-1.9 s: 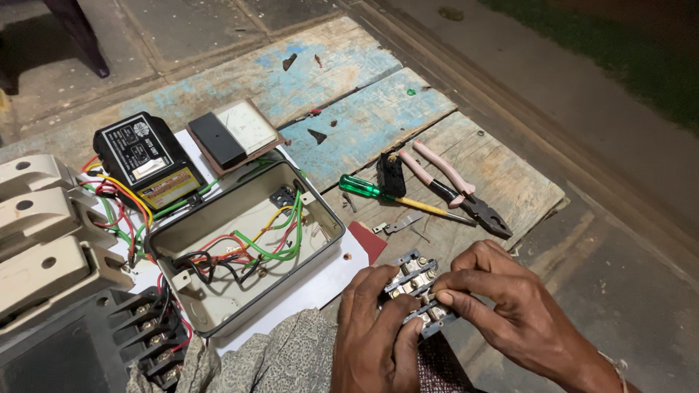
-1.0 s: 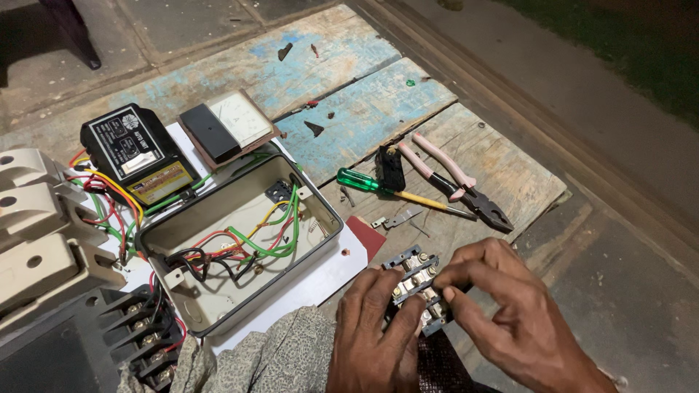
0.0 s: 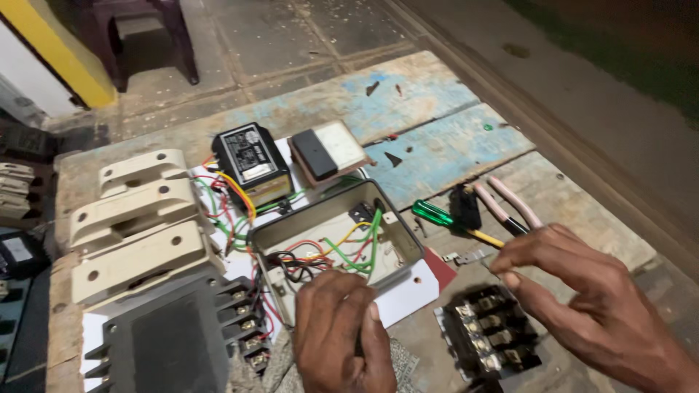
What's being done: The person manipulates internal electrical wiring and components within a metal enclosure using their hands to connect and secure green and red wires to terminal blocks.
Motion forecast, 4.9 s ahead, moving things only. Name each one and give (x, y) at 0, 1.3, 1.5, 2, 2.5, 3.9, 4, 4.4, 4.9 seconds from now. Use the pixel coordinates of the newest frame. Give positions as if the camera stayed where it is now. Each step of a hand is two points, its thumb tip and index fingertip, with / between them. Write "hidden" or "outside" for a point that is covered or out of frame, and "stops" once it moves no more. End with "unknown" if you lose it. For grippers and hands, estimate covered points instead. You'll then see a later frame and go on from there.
green wire bundle: (360, 265) (349, 261) (349, 261) (332, 244) (336, 249) (346, 263) stops
left hand: (371, 308)/(372, 291) (310, 305)/(310, 292) (299, 303)/(292, 286) (303, 296)/(305, 283) (314, 310)/(314, 282) (497, 324)/(503, 317) (511, 331)/(519, 323) (505, 370)/(497, 342) (512, 383)/(499, 333)
right hand: (510, 281)/(500, 272) (364, 243)/(348, 232) (361, 258)/(357, 249) (337, 256)/(340, 237) (346, 254)/(340, 245) (510, 336)/(512, 329) (530, 334)/(526, 333) (528, 341)/(525, 330) (517, 336)/(523, 325)

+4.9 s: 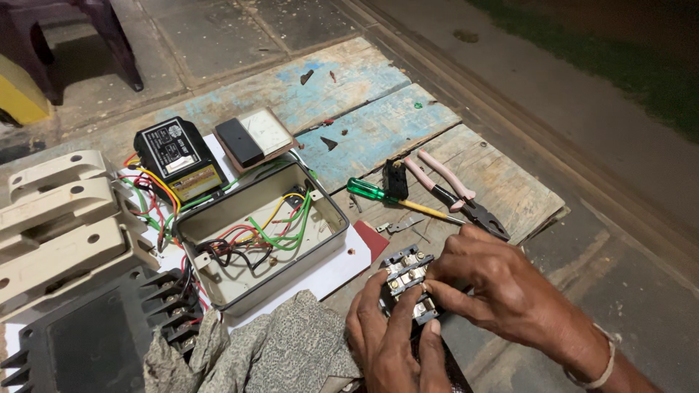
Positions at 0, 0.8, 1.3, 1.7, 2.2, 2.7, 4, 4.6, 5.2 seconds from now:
left hand: (430, 332)/(418, 289) (429, 330)/(415, 292) (425, 330)/(414, 294) (428, 335)/(414, 292) (425, 335)/(414, 294) (429, 334)/(416, 295) (430, 336)/(419, 295) (428, 335)/(416, 296) (341, 309)/(338, 289)
right hand: (427, 288)/(435, 278) (429, 295)/(431, 283) (429, 295)/(428, 277) (433, 299)/(428, 279) (433, 299)/(427, 280) (440, 305)/(430, 285) (443, 304)/(437, 284) (446, 304)/(436, 284) (452, 270)/(441, 256)

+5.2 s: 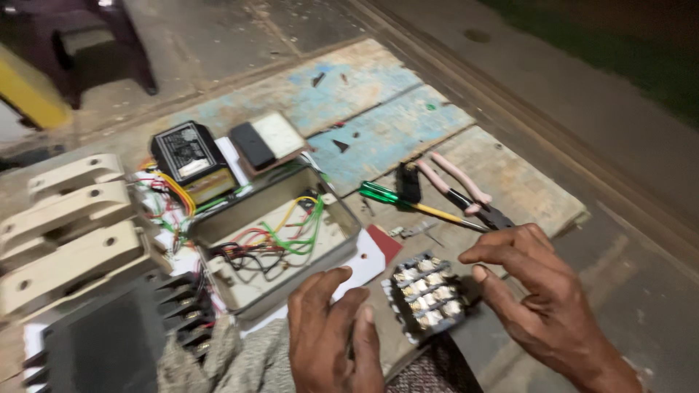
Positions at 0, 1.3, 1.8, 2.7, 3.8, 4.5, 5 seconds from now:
small metal coil spring: hidden hidden (304, 191) hidden (418, 295) (430, 309) (445, 334)
left hand: (364, 312)/(362, 292) (284, 286)/(274, 272) (287, 280)/(274, 266) (403, 293)/(398, 272) (411, 300)/(406, 286) (424, 313)/(426, 297) (438, 332)/(436, 324)
right hand: (477, 277)/(466, 262) (319, 218)/(334, 213) (309, 196)/(314, 185) (420, 278)/(400, 287) (435, 302)/(418, 286) (450, 314)/(433, 299) (460, 344)/(451, 328)

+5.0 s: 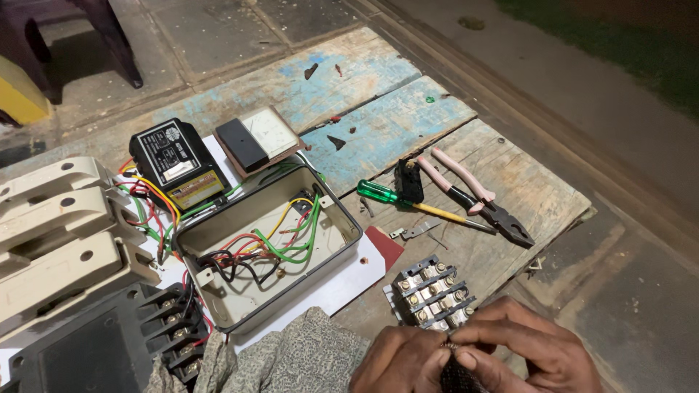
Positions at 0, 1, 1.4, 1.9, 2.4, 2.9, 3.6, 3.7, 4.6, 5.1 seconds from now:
small metal coil spring: (450, 346) (455, 296) (449, 296) (446, 303) (442, 303) hidden hidden hidden hidden hidden
left hand: (443, 346)/(439, 335) (446, 340)/(430, 313) (446, 338)/(432, 308) stops
right hand: (466, 356)/(456, 338) (471, 309)/(463, 294) (464, 308)/(456, 294) (461, 316)/(455, 292) (457, 315)/(451, 290) (462, 308)/(451, 297) (459, 299)/(452, 292) (458, 300)/(452, 292) (440, 301)/(438, 268) (454, 298)/(438, 266)

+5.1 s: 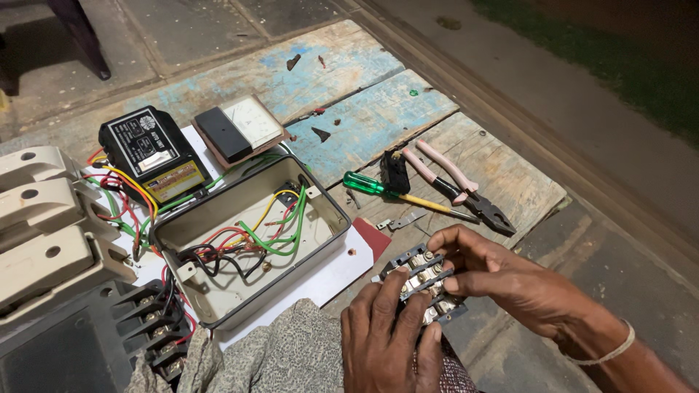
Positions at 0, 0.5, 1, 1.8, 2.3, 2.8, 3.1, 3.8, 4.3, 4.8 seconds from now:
left hand: (433, 326)/(423, 296) (432, 328)/(423, 296) (435, 330)/(423, 297) (413, 318)/(410, 284) (368, 298)/(379, 263) (364, 299)/(372, 272) (369, 300)/(374, 271) (366, 296)/(368, 271) (355, 307)/(342, 291) (322, 307)/(305, 319)
right hand: (448, 285)/(430, 255) (440, 292)/(429, 256) (438, 287)/(426, 256) (435, 303)/(441, 285) (432, 293)/(447, 282) (426, 294)/(444, 277) (418, 284)/(434, 267) (426, 276)/(442, 265) (390, 241)/(381, 227) (288, 244)/(272, 226)

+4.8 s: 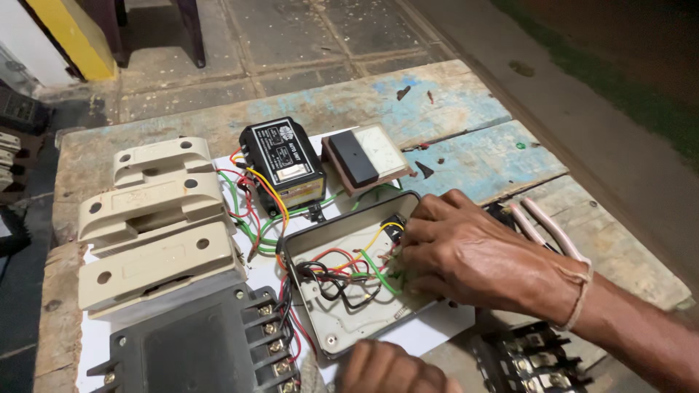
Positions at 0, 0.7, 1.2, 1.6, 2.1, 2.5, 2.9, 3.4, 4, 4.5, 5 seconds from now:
green wire bundle: (388, 285) (374, 249) (383, 264) (380, 270) stops
left hand: (438, 369)/(419, 378) (459, 368)/(430, 383) (475, 362)/(443, 379) (460, 366)/(450, 376) (479, 363)/(448, 382) (484, 364)/(449, 380) (469, 360)/(442, 377) (403, 363)/(401, 369) (366, 355)/(327, 330) (383, 361)/(343, 323) (378, 360)/(347, 318)
right hand: (415, 293)/(398, 269) (385, 270)/(395, 253) (408, 263)/(408, 249) (443, 278)/(415, 284) (459, 302)/(395, 304) (429, 306)/(395, 311) (395, 321)/(427, 313) (386, 318)/(380, 312) (387, 342)/(376, 324) (389, 302)/(403, 315) (394, 310)/(399, 295)

